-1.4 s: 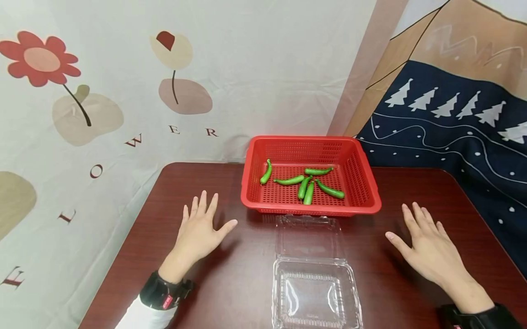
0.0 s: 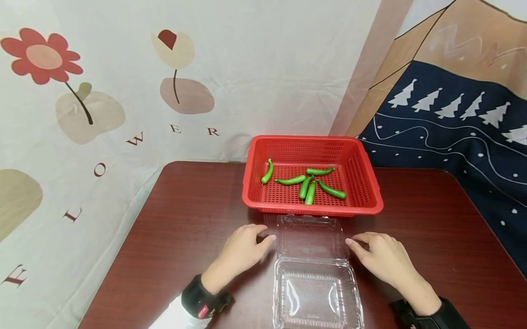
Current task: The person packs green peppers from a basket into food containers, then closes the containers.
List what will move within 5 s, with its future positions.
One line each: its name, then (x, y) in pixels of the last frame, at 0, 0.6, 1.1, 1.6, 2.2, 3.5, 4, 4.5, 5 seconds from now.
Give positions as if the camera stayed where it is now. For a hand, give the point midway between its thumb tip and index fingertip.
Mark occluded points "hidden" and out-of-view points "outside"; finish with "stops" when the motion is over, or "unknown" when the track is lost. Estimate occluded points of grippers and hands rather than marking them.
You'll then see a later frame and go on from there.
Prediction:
left hand: (273, 236) (277, 247) (276, 250) (280, 249) (278, 251) (276, 254) (276, 258) (274, 261) (274, 255)
right hand: (351, 246) (357, 249) (354, 251) (353, 252) (348, 253) (349, 254) (350, 258) (351, 262) (347, 257)

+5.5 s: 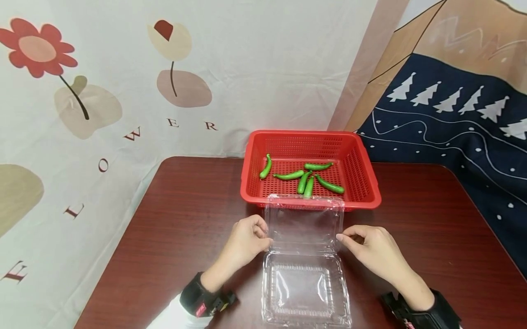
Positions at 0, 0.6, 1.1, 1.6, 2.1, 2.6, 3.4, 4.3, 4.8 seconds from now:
clear plastic clamshell container: (305, 262) (295, 256) (284, 253) (276, 251) (273, 251) stops
left hand: (270, 241) (258, 239) (246, 242) (237, 244) (233, 242) stops
right hand: (342, 239) (346, 227) (355, 195) (338, 171) (314, 175) (308, 187) (306, 195) (307, 193) (307, 181)

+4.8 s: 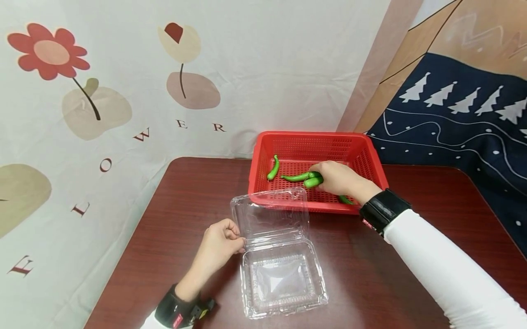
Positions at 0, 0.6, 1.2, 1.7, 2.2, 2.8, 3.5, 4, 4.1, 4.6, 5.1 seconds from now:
pair of green peppers: (315, 179) (321, 168) (316, 165) (299, 190) (280, 234) (271, 267) (268, 270) (269, 265) (269, 263) (277, 261) (277, 261)
right hand: (315, 183) (319, 170) (315, 166) (295, 194) (278, 235) (271, 268) (272, 269) (275, 265) (275, 265) (292, 236) (332, 183)

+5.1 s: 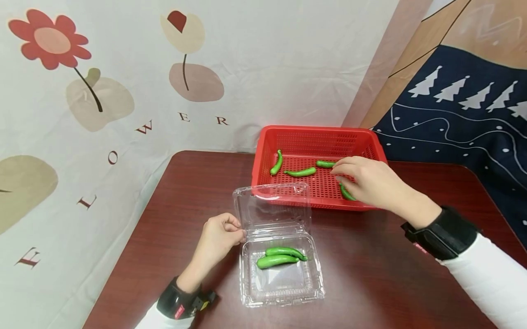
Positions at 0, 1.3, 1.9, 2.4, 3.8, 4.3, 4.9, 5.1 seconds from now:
green pepper: (346, 193) (347, 193) (345, 193) (339, 183) (318, 176) (292, 218) (274, 254) (274, 261)
right hand: (337, 180) (348, 194) (346, 196) (340, 188) (323, 183) (295, 224) (278, 259) (280, 265)

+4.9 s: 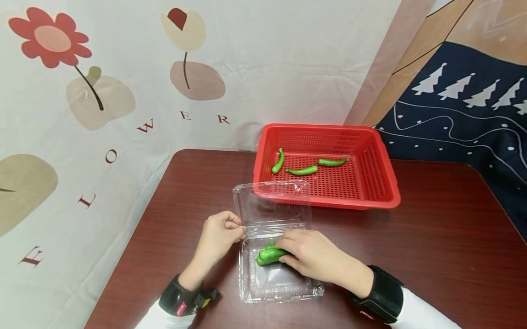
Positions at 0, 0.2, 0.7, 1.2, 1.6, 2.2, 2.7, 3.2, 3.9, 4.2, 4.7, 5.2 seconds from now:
green pepper: (275, 253) (275, 261) (275, 266) (275, 269) (277, 269) (283, 266) stops
green pepper: (332, 163) (332, 163) (332, 163) (332, 163) (332, 163) (332, 163) (332, 163) (332, 163) (332, 163) (326, 162) (324, 162) (322, 152)
right hand: (279, 258) (281, 265) (283, 272) (287, 270) (287, 266) (295, 220) (311, 159) (325, 139) (324, 154) (329, 166) (331, 166) (328, 157)

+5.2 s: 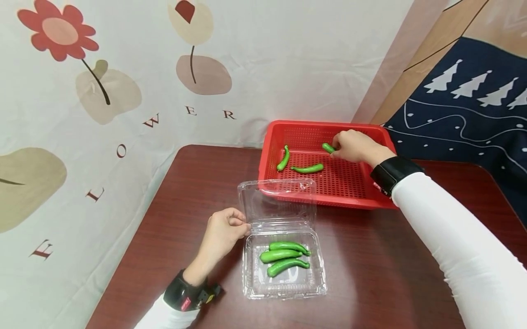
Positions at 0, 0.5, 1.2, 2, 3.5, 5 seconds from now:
green pepper: (331, 150) (329, 140) (332, 140) (320, 175) (283, 271) (279, 280)
right hand: (335, 155) (332, 146) (334, 147) (320, 181) (283, 275) (287, 289)

